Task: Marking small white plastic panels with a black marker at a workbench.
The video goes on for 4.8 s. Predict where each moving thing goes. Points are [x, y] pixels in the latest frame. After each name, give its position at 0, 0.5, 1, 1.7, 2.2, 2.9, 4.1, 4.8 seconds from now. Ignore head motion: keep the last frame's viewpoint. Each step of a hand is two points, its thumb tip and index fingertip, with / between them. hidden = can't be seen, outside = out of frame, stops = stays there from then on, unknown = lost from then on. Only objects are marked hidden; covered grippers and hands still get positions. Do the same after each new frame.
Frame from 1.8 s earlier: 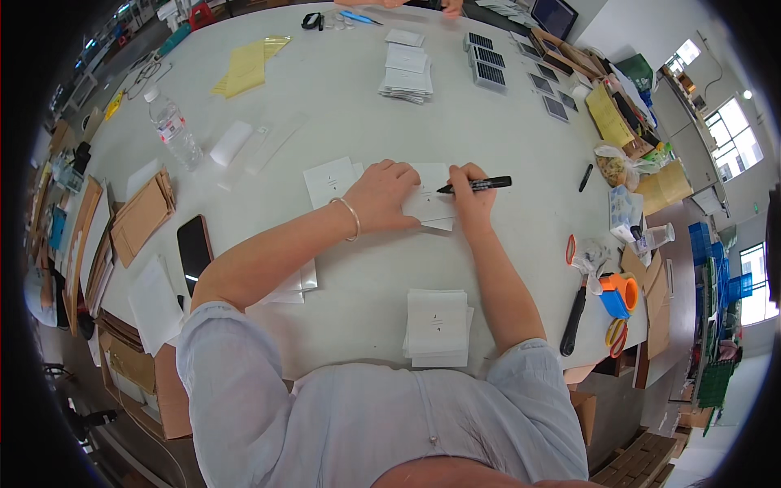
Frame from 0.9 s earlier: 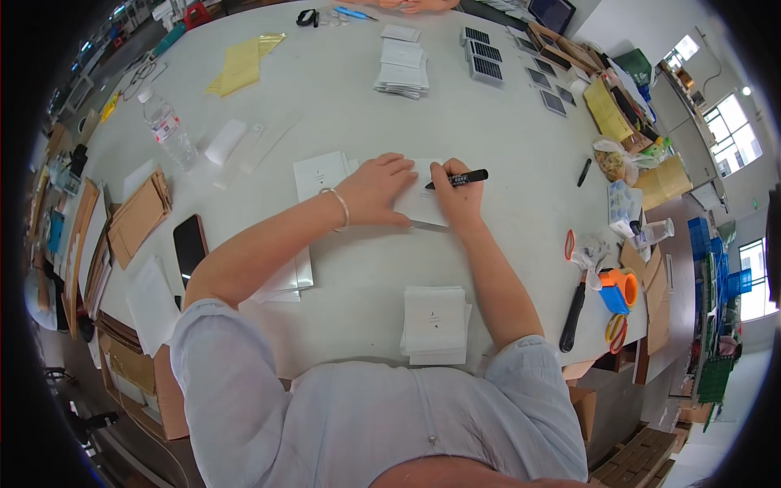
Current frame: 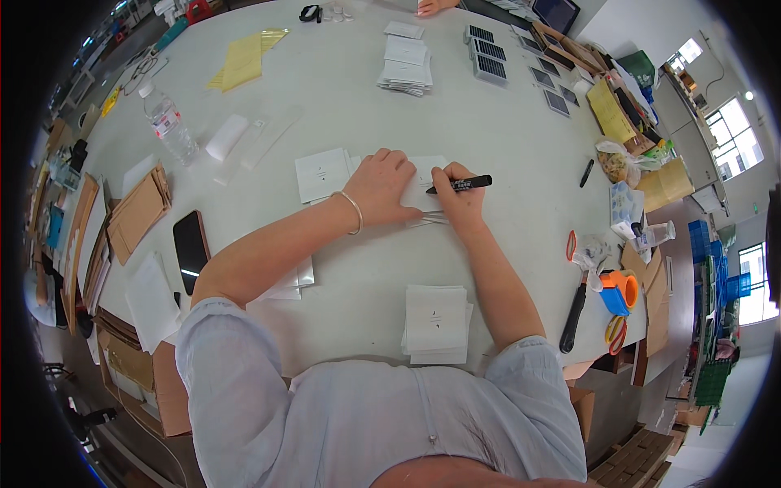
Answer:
black marker: [461, 184] [466, 183] [464, 173] [454, 172] [459, 179] [474, 173] [459, 180] [476, 174]
small white panel: [422, 184] [422, 184] [327, 168] [325, 172] [325, 172] hidden hidden hidden
small white panel: hidden hidden [419, 181] [419, 181] [419, 181] [367, 167] [326, 171] hidden
small white panel: hidden hidden hidden hidden hidden [422, 182] [422, 182] [380, 169]
left hand: [412, 213]/[409, 172] [412, 213]/[408, 172] [322, 191]/[309, 157] [412, 211]/[408, 167] [412, 210]/[409, 167] [360, 195]/[353, 157] [411, 211]/[411, 174] [361, 197]/[362, 156]
right hand: [434, 171]/[443, 187] [439, 168]/[447, 185] [440, 157]/[446, 173] [427, 160]/[436, 171] [433, 165]/[441, 181] [453, 152]/[455, 170] [433, 168]/[441, 182] [455, 154]/[457, 172]

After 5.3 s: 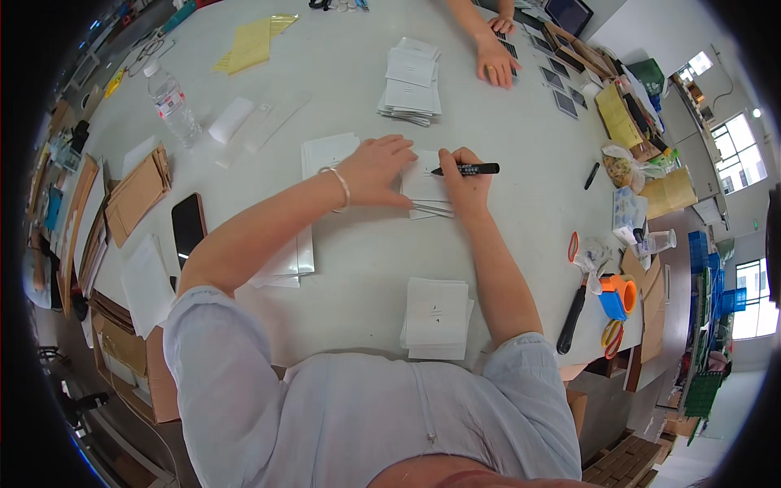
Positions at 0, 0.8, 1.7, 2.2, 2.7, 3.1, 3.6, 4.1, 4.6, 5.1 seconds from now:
black marker: [466, 170] [465, 173] [466, 168] [472, 174] [469, 176] [487, 173] [463, 172] [466, 173] [465, 179] [478, 177]
small white panel: hidden hidden [430, 176] [430, 176] [430, 176] [411, 171] [334, 156] stops
left hand: [401, 202]/[410, 158] [414, 202]/[416, 166] [396, 199]/[406, 158] [417, 203]/[421, 165] [418, 203]/[420, 165] [391, 197]/[392, 154] [380, 199]/[388, 152] [411, 208]/[418, 166] stops
right hand: [439, 153]/[446, 168] [438, 159]/[446, 176] [441, 152]/[448, 164] [446, 160]/[452, 175] [444, 161]/[451, 177] [465, 152]/[466, 170] [439, 156]/[445, 169] [440, 157]/[445, 171] [439, 165]/[446, 180] [452, 158]/[456, 175]

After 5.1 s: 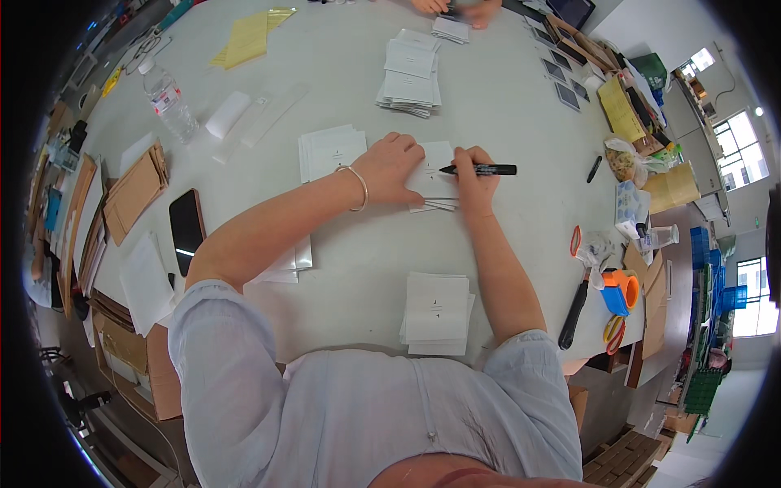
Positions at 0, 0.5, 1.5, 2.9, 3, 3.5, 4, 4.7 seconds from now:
black marker: [480, 170] [467, 161] [460, 162] [471, 160] [466, 160] [469, 164] [467, 170] [475, 164]
small white panel: [431, 170] [349, 154] [343, 153] hidden hidden hidden hidden hidden
small white panel: hidden [424, 169] [424, 169] [350, 153] [345, 153] [345, 153] [345, 153] hidden
small white panel: hidden hidden hidden [427, 173] [427, 173] [427, 173] [427, 173] [350, 152]
left hand: [416, 201]/[415, 159] [342, 184]/[342, 140] [415, 204]/[414, 160] [339, 182]/[342, 141] [343, 188]/[348, 145] [416, 205]/[418, 163] [417, 204]/[417, 165] [331, 181]/[338, 142]
right hand: [453, 151]/[457, 168] [443, 144]/[448, 159] [433, 148]/[441, 159] [447, 144]/[451, 159] [441, 146]/[447, 159] [442, 150]/[450, 165] [441, 158]/[449, 173] [454, 146]/[457, 163]

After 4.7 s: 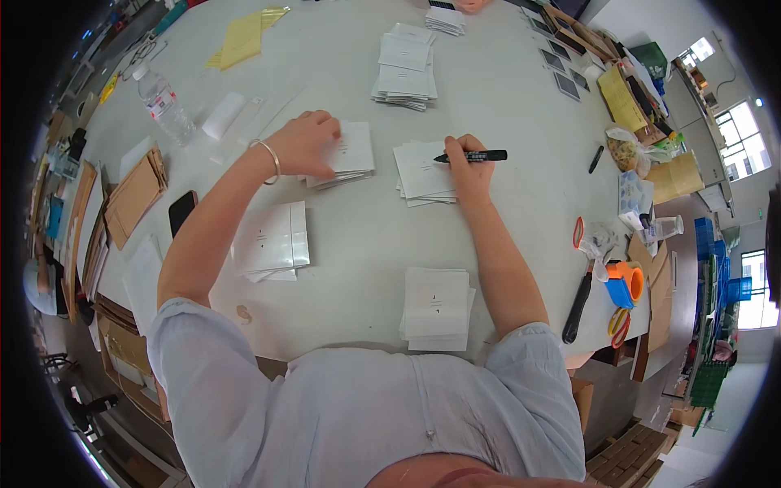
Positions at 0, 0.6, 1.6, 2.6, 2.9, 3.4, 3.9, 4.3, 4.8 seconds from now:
small white panel: [425, 170] [425, 170] [392, 151] [329, 146] [329, 146] [329, 146] hidden hidden hidden
small white panel: hidden hidden [428, 171] [428, 171] [428, 171] [422, 164] [329, 144] stops
left hand: [327, 177]/[334, 138] [412, 200]/[412, 160] [374, 180]/[375, 139] [413, 199]/[414, 159] [414, 199]/[413, 160] [402, 190]/[401, 150] [383, 185]/[384, 143] [411, 202]/[412, 162] [412, 200]/[413, 164]
right hand: [450, 139]/[454, 155] [432, 146]/[441, 159] [458, 139]/[461, 156] [441, 149]/[449, 165] [436, 154]/[446, 169] [464, 140]/[465, 158] [435, 144]/[442, 157] [438, 148]/[445, 163] [437, 151]/[445, 166]

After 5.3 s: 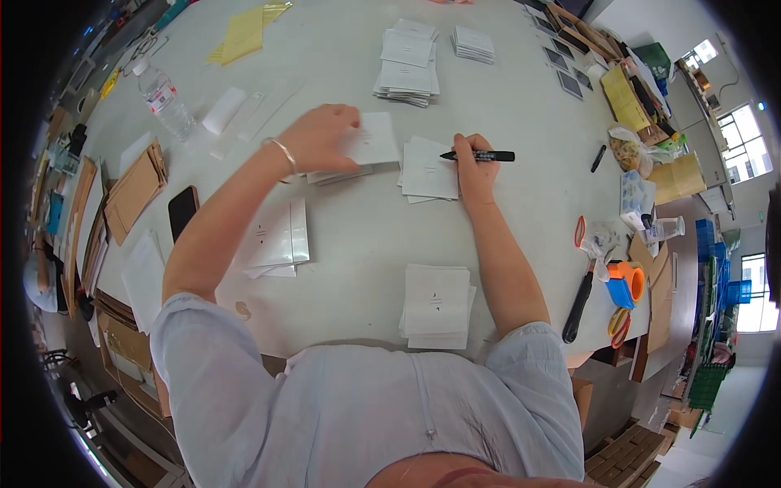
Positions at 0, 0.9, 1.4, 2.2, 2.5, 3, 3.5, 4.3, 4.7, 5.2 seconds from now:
black marker: [478, 155] [466, 161] [461, 162] [470, 156] [474, 156] [466, 157] [471, 159] [479, 158] [467, 155] [456, 153]
small white panel: [369, 139] [337, 139] [337, 139] hidden hidden hidden hidden hidden hidden hidden
small white panel: [432, 170] [432, 170] [432, 170] [344, 141] [336, 141] [336, 141] [336, 141] [336, 141] hidden hidden
small white panel: hidden hidden hidden [428, 167] [428, 167] [433, 171] [434, 165] [435, 164] [351, 140] [341, 138]
left hand: [357, 168]/[358, 130] [413, 199]/[414, 158] [413, 200]/[413, 159] [341, 170]/[346, 132] [412, 193]/[422, 143] [413, 197]/[415, 158] [415, 195]/[411, 157] [415, 192]/[413, 152] [341, 170]/[346, 123] [410, 195]/[409, 156]
right hand: [457, 136]/[460, 154] [440, 149]/[448, 164] [437, 153]/[445, 167] [446, 140]/[450, 155] [451, 138]/[454, 154] [441, 143]/[448, 156] [443, 145]/[450, 159] [454, 141]/[458, 157] [444, 138]/[449, 153] [431, 142]/[439, 153]

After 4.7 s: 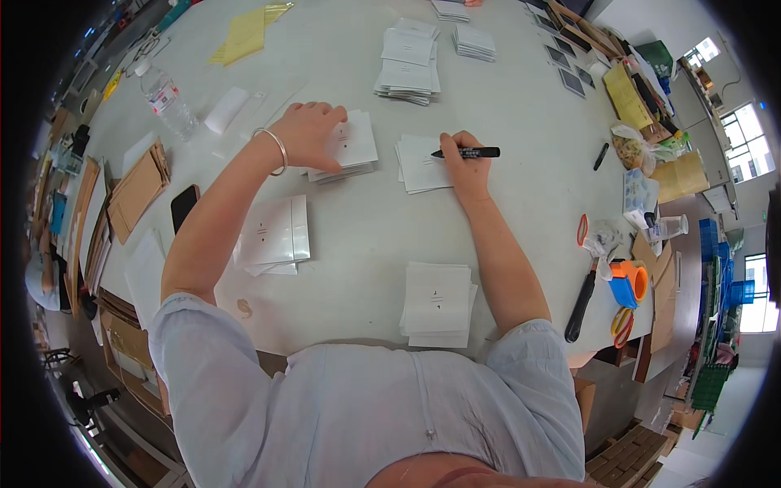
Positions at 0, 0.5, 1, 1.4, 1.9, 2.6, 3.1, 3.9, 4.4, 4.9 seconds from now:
black marker: [467, 152] [456, 151] [460, 156] [465, 156] [472, 152] [460, 152] [459, 157] [500, 154] [461, 149] [465, 151]
small white panel: [425, 163] [425, 163] [425, 163] [425, 163] [363, 143] [343, 135] [343, 135] [343, 135] hidden hidden
small white panel: hidden hidden hidden hidden [425, 164] [425, 164] [425, 164] [424, 158] [362, 145] [349, 131]
left hand: [341, 168]/[345, 122] [411, 194]/[409, 154] [411, 193]/[405, 160] [409, 193]/[406, 159] [346, 168]/[352, 128] [408, 196]/[401, 156] [408, 196]/[401, 158] [398, 178]/[404, 138] [363, 171]/[372, 127] [404, 187]/[399, 155]
right hand: [444, 136]/[449, 151] [431, 140]/[439, 151] [434, 147]/[443, 161] [440, 144]/[447, 160] [449, 135]/[453, 151] [432, 141]/[441, 154] [434, 148]/[444, 163] [485, 127]/[482, 143] [435, 137]/[442, 152] [438, 138]/[444, 153]

